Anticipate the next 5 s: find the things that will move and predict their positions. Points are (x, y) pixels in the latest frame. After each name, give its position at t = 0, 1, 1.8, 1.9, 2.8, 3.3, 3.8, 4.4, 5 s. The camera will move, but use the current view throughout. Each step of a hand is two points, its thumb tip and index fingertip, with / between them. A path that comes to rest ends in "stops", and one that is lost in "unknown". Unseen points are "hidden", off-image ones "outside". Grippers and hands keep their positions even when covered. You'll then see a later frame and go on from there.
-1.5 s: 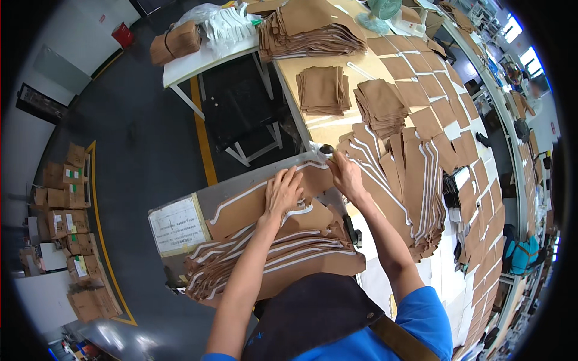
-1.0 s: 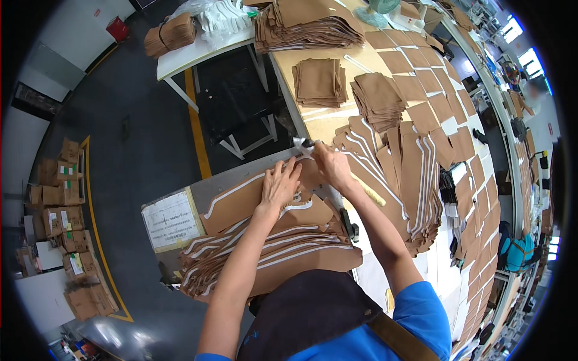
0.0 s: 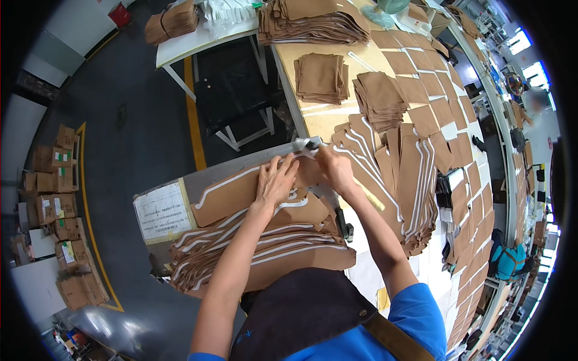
hammer with wrapped head and pale handle: (331, 162) (335, 162) (255, 166) (251, 164) (267, 163) (356, 168) (404, 221) (385, 214) (354, 165)
long brown panel with white tape: (247, 187) (254, 178) (272, 181) (271, 180) (274, 182) (277, 173) (362, 182) stops
long brown panel with white tape: (280, 264) (280, 264) (280, 264) (280, 264) (280, 264) (280, 264) (280, 264) (283, 266) (266, 180)
left hand: (292, 179)/(296, 161) (249, 198)/(239, 187) (262, 196)/(247, 178) (262, 195)/(247, 178) (260, 194)/(247, 180) (254, 208)/(248, 199) (279, 262)/(275, 253) (286, 263)/(283, 256) (285, 166)/(284, 158)
right hand: (319, 158)/(323, 152) (325, 158)/(329, 154) (240, 168)/(234, 157) (238, 165)/(233, 153) (255, 165)/(253, 156) (346, 163)/(350, 157) (403, 211)/(407, 210) (379, 205)/(383, 199) (346, 160)/(351, 158)

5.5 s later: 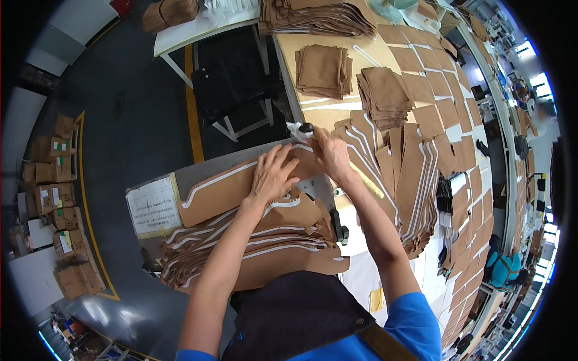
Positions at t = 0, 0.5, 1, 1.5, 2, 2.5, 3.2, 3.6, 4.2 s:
hammer with wrapped head and pale handle: (329, 150) (328, 152) (332, 160) (325, 161) (289, 155) (237, 159) (247, 159) (251, 159) (333, 166)
long brown panel with white tape: (248, 181) (247, 183) (247, 182) (243, 183) (261, 172) (264, 175) (264, 175) (264, 175) (268, 153)
left hand: (297, 179)/(298, 160) (297, 182)/(298, 162) (297, 181)/(298, 162) (295, 178)/(295, 161) (247, 193)/(233, 178) (250, 192)/(228, 172) (251, 193)/(232, 174) (247, 192)/(229, 176) (260, 260)/(255, 250)
right hand: (311, 143)/(317, 138) (312, 149)/(317, 142) (318, 155)/(322, 149) (310, 156)/(314, 149) (273, 155)/(277, 150) (220, 159)/(220, 153) (233, 161)/(231, 153) (235, 160)/(237, 154) (319, 168)/(320, 154)

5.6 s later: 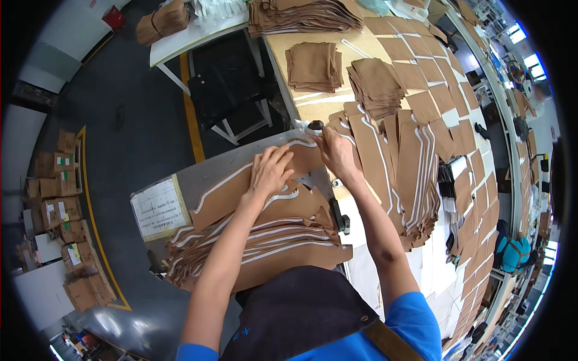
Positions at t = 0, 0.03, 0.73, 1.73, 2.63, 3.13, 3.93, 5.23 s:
hammer with wrapped head and pale handle: (331, 145) (330, 144) (325, 142) (332, 156) (240, 160) (237, 161) (341, 159) (361, 193)
long brown panel with white tape: (255, 180) (254, 180) (248, 181) (253, 174) (260, 175) (261, 176) (268, 165) (366, 165)
long brown panel with white tape: (275, 262) (275, 262) (275, 262) (275, 262) (275, 262) (275, 262) (277, 260) (251, 175)
left hand: (290, 171)/(291, 153) (290, 171)/(291, 153) (292, 171)/(293, 151) (251, 185)/(242, 172) (258, 185)/(241, 170) (256, 185)/(240, 170) (274, 259)/(270, 249) (260, 162)/(254, 157)
right hand: (314, 140)/(325, 140) (312, 139)/(322, 138) (308, 138)/(314, 136) (318, 150)/(326, 150) (219, 164)/(225, 157) (217, 168)/(222, 160) (331, 153)/(335, 138) (348, 185)/(353, 181)

